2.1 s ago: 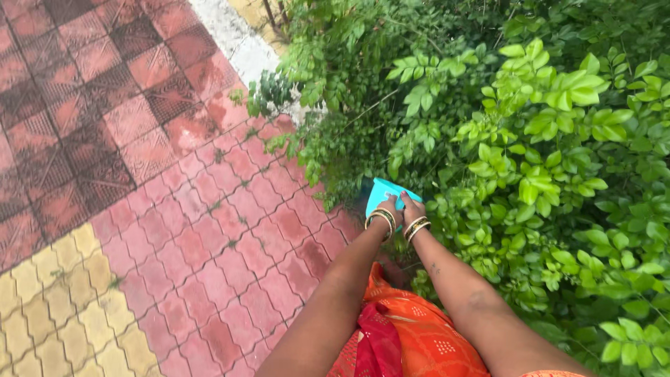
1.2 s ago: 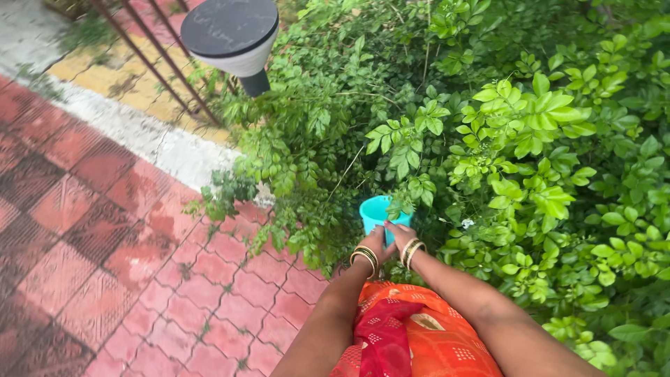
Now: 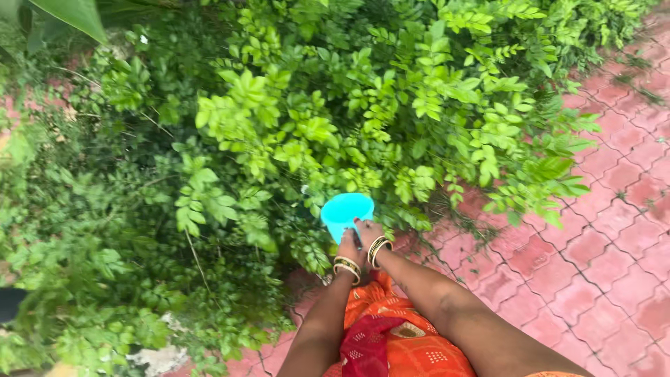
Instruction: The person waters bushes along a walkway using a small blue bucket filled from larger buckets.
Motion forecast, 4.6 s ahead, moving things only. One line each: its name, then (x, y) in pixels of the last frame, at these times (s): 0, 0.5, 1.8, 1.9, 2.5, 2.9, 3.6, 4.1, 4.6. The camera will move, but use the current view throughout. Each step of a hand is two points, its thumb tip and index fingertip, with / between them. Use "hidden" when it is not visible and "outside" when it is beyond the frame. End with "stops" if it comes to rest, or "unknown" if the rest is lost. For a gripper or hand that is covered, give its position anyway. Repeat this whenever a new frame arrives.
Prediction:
small turquoise plastic mug: (348, 216) (376, 216) (384, 180) (395, 174) (471, 178) (479, 175) (485, 133) (481, 120) (533, 73)
left hand: (367, 241)/(357, 234) (397, 236)/(384, 230) (394, 208)/(386, 194) (402, 208)/(395, 193) (479, 212)/(470, 195) (488, 206)/(476, 193) (500, 158)/(486, 143) (507, 139)/(489, 124) (551, 86)/(535, 82)
right hand: (355, 216)/(359, 231) (385, 217)/(394, 228) (389, 182)/(396, 194) (400, 182)/(405, 197) (477, 187)/(479, 200) (485, 184)/(487, 192) (480, 134)/(486, 144) (484, 125)/(489, 136) (539, 79)/(543, 89)

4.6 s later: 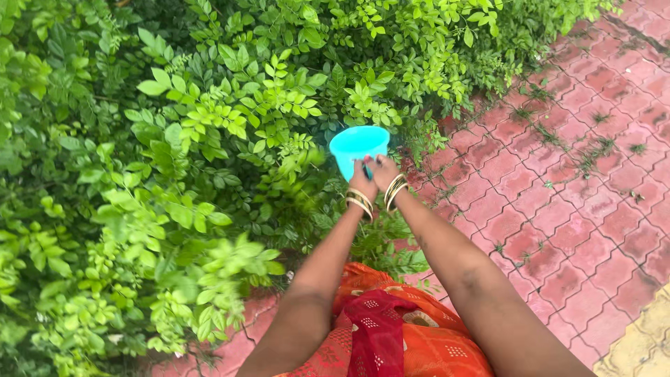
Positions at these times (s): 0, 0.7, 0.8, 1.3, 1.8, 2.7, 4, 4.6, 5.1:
small turquoise plastic mug: (359, 151) (373, 121) (367, 117) (359, 113) (375, 113) (445, 59) outside outside (468, 3)
left hand: (376, 168)/(364, 160) (361, 112)/(370, 115) (360, 106)/(367, 111) (357, 95)/(364, 108) (377, 104)/(385, 121) (445, 55)/(449, 66) outside/(431, 0) outside outside
right hand: (365, 159)/(372, 168) (360, 103)/(361, 116) (354, 104)/(360, 116) (349, 99)/(353, 109) (384, 96)/(379, 115) (452, 55)/(444, 66) outside/(432, 4) outside outside

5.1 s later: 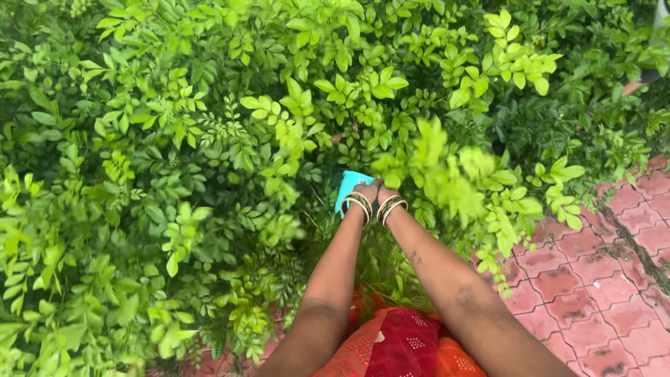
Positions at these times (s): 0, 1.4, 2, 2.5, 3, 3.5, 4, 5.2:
small turquoise plastic mug: (355, 191) (469, 160) (454, 160) (510, 162) (532, 150) (507, 151) (541, 150) (623, 128)
left hand: (381, 174)/(372, 182) (441, 148)/(455, 152) (465, 153)/(470, 166) (517, 159)/(516, 172) (518, 134)/(527, 139) (521, 132)/(526, 133) (567, 146)/(561, 149) (629, 126)/(633, 133)
right hand: (380, 175)/(376, 185) (443, 160)/(449, 160) (474, 155)/(470, 162) (532, 160)/(521, 171) (505, 146)/(508, 150) (519, 142)/(519, 145) (566, 139)/(560, 149) (642, 126)/(632, 135)

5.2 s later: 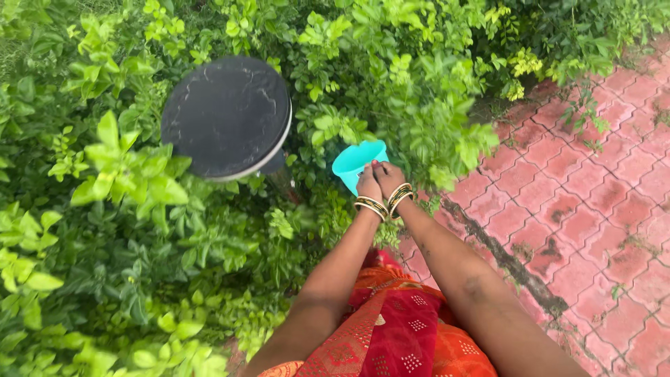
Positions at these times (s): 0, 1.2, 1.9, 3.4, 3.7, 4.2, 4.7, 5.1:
small turquoise plastic mug: (361, 168) (379, 145) (419, 126) (470, 60) (468, 65) (484, 49) (532, 37) (562, 50)
left hand: (365, 165)/(377, 168) (392, 135)/(401, 134) (401, 116)/(408, 116) (451, 64)/(458, 64) (443, 71)/(450, 72) (482, 51)/(485, 56) (542, 38)/(541, 42) (546, 45)/(549, 55)
right hand: (374, 164)/(374, 171) (394, 126)/(398, 123) (379, 120)/(375, 118) (467, 80)/(459, 76) (461, 77)/(454, 73) (484, 68)/(477, 64) (539, 55)/(530, 54) (555, 61)/(550, 62)

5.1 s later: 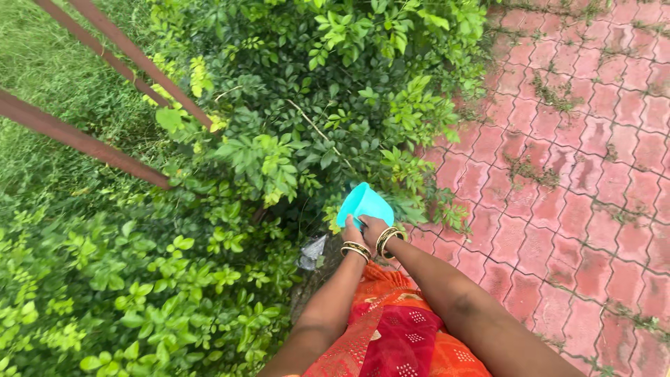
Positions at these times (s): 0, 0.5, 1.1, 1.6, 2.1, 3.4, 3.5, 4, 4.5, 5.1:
small turquoise plastic mug: (365, 208) (374, 152) (385, 127) (395, 104) (420, 77) (444, 18) (444, 18) (457, 5) outside outside
left hand: (345, 212)/(357, 215) (382, 159)/(389, 169) (365, 127)/(379, 138) (367, 108)/(381, 115) (428, 71)/(436, 84) (428, 22)/(433, 30) (429, 19)/(434, 28) (441, 3)/(444, 14) outside outside
right hand: (362, 226)/(360, 224) (388, 174)/(383, 168) (379, 138)/(376, 136) (382, 118)/(381, 117) (435, 85)/(432, 83) (428, 29)/(425, 25) (431, 26)/(429, 23) (444, 7)/(443, 7) outside outside

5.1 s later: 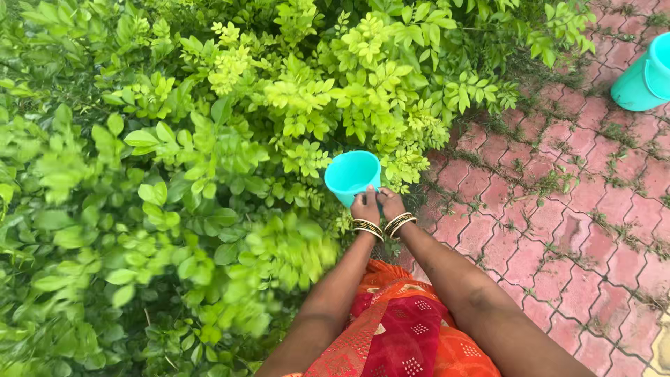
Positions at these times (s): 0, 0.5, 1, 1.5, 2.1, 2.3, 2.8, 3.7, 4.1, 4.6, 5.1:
small turquoise plastic mug: (353, 178) (361, 150) (362, 131) (336, 112) (378, 112) (403, 93) (429, 93) (421, 63) (452, 1) outside (465, 13)
left hand: (370, 186)/(373, 197) (353, 153)/(362, 162) (337, 134)/(346, 137) (333, 124)/(341, 126) (392, 104)/(395, 107) (408, 100)/(414, 110) (424, 93)/(434, 105) (409, 59)/(423, 59) outside outside (454, 21)/(461, 21)
right hand: (375, 192)/(369, 192) (364, 163)/(362, 160) (336, 138)/(338, 137) (333, 130)/(333, 128) (397, 111)/(393, 109) (418, 108)/(412, 107) (435, 105)/(430, 103) (419, 59)/(420, 63) outside outside (476, 22)/(471, 23)

